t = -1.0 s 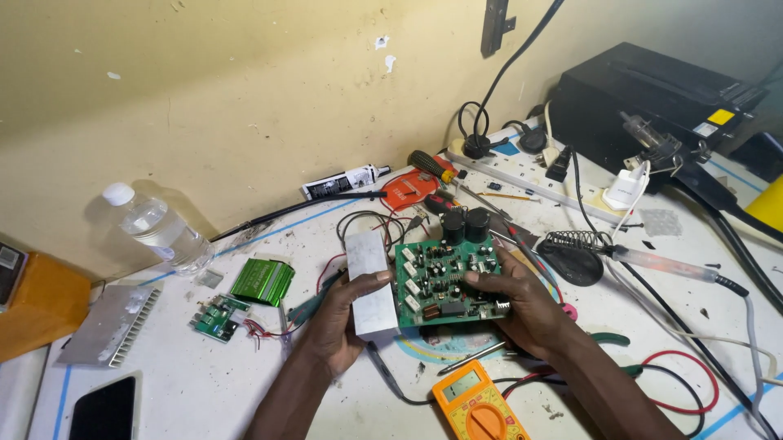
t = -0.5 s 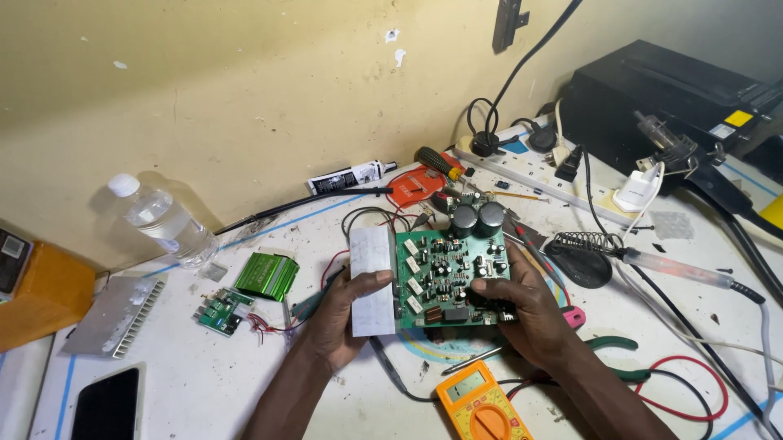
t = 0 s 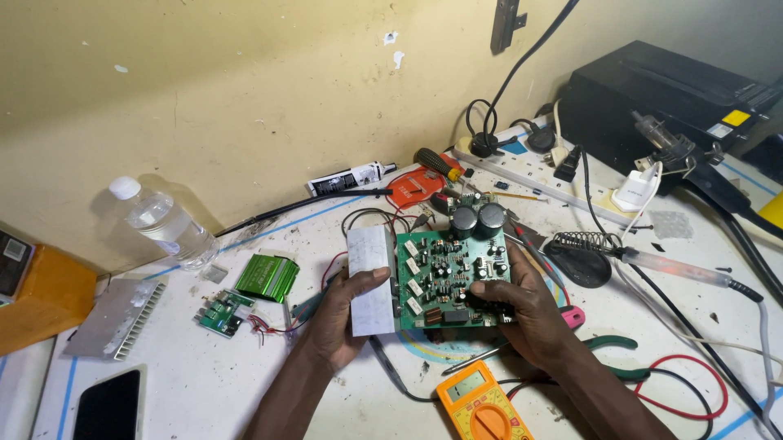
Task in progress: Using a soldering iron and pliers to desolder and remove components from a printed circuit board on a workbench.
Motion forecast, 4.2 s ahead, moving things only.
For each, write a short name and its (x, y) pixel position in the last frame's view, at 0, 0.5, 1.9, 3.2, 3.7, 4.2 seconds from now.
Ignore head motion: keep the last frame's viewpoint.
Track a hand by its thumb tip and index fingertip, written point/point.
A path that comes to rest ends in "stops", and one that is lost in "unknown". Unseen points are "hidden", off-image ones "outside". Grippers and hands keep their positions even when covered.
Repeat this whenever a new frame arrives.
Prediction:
green circuit board with silver heatsink: (432, 276) (432, 278) (431, 279) (426, 271) (422, 269) (417, 270)
right hand: (478, 284)/(498, 234) (474, 289)/(493, 233) (473, 287)/(495, 231) (415, 312)/(503, 212) (429, 298)/(497, 216) (416, 328)/(413, 284)

